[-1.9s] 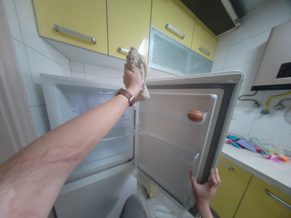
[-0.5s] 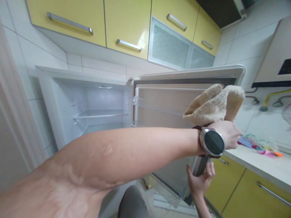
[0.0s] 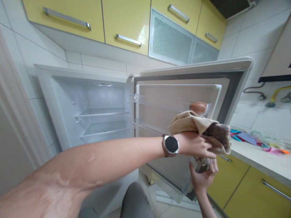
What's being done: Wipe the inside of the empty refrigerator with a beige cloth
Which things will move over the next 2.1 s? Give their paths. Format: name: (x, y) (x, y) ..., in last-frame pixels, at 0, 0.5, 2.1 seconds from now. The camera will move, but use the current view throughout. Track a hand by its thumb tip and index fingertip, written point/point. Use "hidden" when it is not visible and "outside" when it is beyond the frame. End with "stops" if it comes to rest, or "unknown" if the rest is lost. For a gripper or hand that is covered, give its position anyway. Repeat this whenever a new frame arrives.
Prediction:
beige patterned cloth: (202, 130) (172, 131) (100, 172)
left hand: (205, 149)/(210, 156) (163, 133)/(172, 132) (104, 163)/(106, 161)
right hand: (189, 161)/(211, 159) (189, 162)/(210, 159) (168, 177)/(182, 165)

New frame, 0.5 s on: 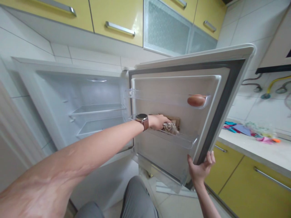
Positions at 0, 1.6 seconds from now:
beige patterned cloth: (170, 126) (100, 169)
left hand: (161, 128)/(171, 127) (102, 160)/(105, 158)
right hand: (187, 155)/(208, 152) (167, 170)/(180, 159)

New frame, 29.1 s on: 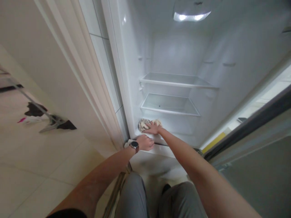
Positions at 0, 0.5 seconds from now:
beige patterned cloth: (148, 125) (155, 125)
left hand: (153, 142)/(150, 142) (159, 134)/(157, 122)
right hand: (144, 130)/(146, 122) (164, 143)/(167, 129)

